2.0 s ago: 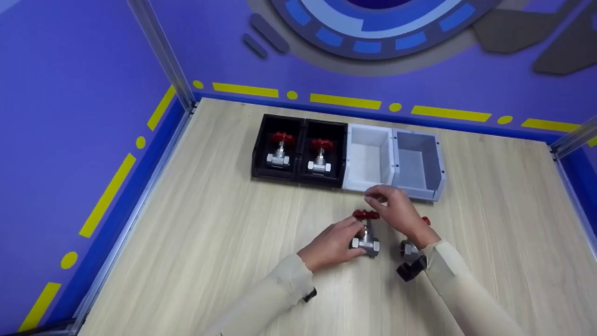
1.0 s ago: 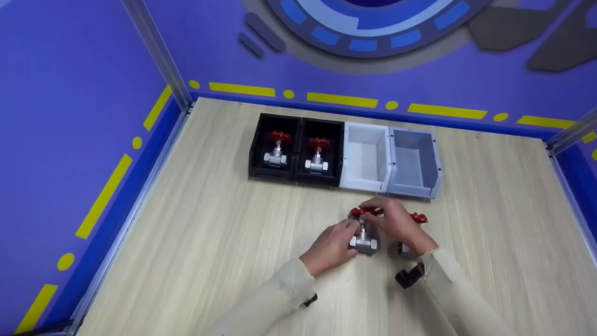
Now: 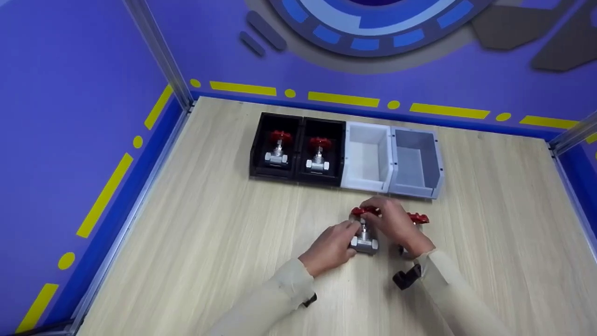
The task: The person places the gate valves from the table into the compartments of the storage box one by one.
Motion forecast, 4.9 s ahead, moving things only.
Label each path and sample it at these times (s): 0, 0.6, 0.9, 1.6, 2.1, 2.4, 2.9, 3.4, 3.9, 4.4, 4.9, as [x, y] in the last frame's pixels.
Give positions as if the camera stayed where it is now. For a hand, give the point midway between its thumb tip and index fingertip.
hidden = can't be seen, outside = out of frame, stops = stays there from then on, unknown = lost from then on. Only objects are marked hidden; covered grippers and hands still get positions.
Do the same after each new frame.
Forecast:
metal gate valve with red handwheel: [364, 232] [364, 228] [364, 224] [366, 217] [368, 211] [370, 207] [372, 200] [372, 194] [371, 189] [371, 182] [372, 176]
left hand: [358, 245] [358, 240] [358, 237] [361, 230] [364, 224] [367, 222] [367, 215] [365, 210] [363, 204] [362, 195] [360, 188]
right hand: [364, 214] [363, 211] [363, 207] [364, 200] [366, 194] [367, 191] [369, 185] [369, 179] [369, 174] [370, 167] [371, 161]

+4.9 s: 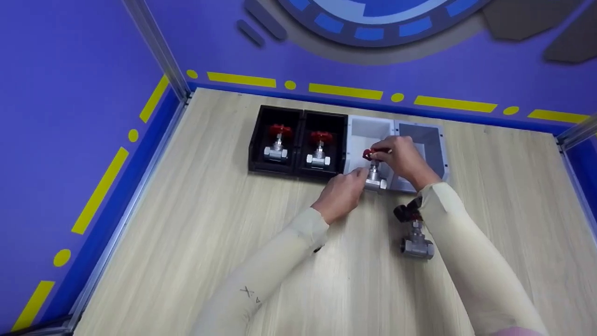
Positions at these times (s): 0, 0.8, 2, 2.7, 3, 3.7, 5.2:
metal gate valve with red handwheel: [374, 172] [374, 165] [371, 156] [368, 156] stops
left hand: [362, 184] [363, 178] [361, 169] [361, 172] stops
right hand: [373, 156] [373, 150] [373, 141] [370, 142] [368, 145] [369, 147] [372, 151]

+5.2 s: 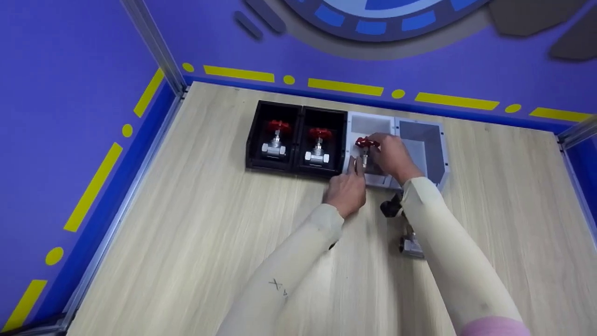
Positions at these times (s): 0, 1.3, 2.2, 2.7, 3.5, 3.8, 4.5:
left hand: [362, 174] [373, 191] [386, 212] [395, 227] [402, 250] stops
right hand: [372, 149] [385, 162] [400, 177] [406, 187] [405, 209] [404, 216] [408, 218]

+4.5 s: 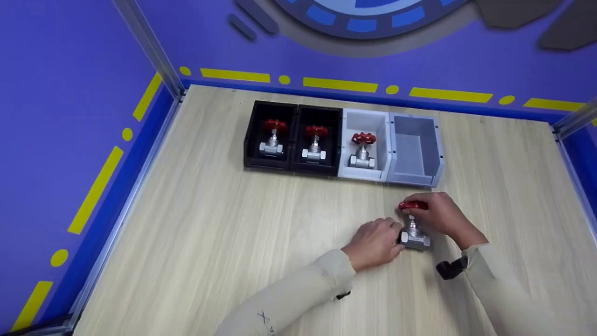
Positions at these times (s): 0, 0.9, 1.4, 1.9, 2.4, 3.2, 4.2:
metal gate valve with red handwheel: [412, 227] [412, 227] [411, 227] [410, 225] [412, 221] [410, 209] [407, 198]
left hand: [402, 241] [403, 240] [403, 240] [402, 239] [403, 235] [402, 226] [401, 214]
right hand: [406, 211] [405, 212] [404, 212] [404, 211] [404, 207] [403, 196] [401, 185]

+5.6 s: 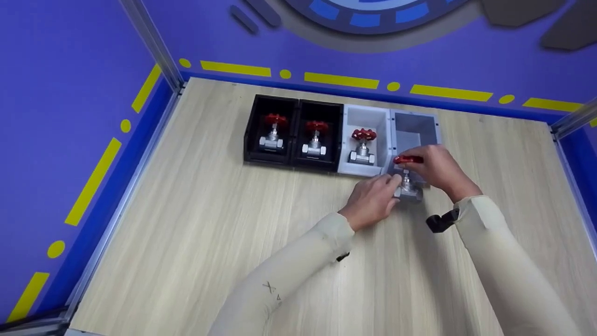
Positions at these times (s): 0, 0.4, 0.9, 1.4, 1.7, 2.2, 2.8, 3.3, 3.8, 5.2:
metal gate valve with red handwheel: [407, 181] [408, 177] [408, 170] [406, 165] [405, 160] [404, 156] [407, 151] [412, 148] [416, 149] [415, 153]
left hand: [400, 196] [401, 192] [403, 186] [400, 181] [399, 178] [396, 171] [399, 166] [401, 163] [405, 163] [407, 171]
right hand: [401, 168] [401, 164] [403, 158] [400, 153] [400, 149] [400, 142] [404, 135] [409, 133] [414, 134] [415, 142]

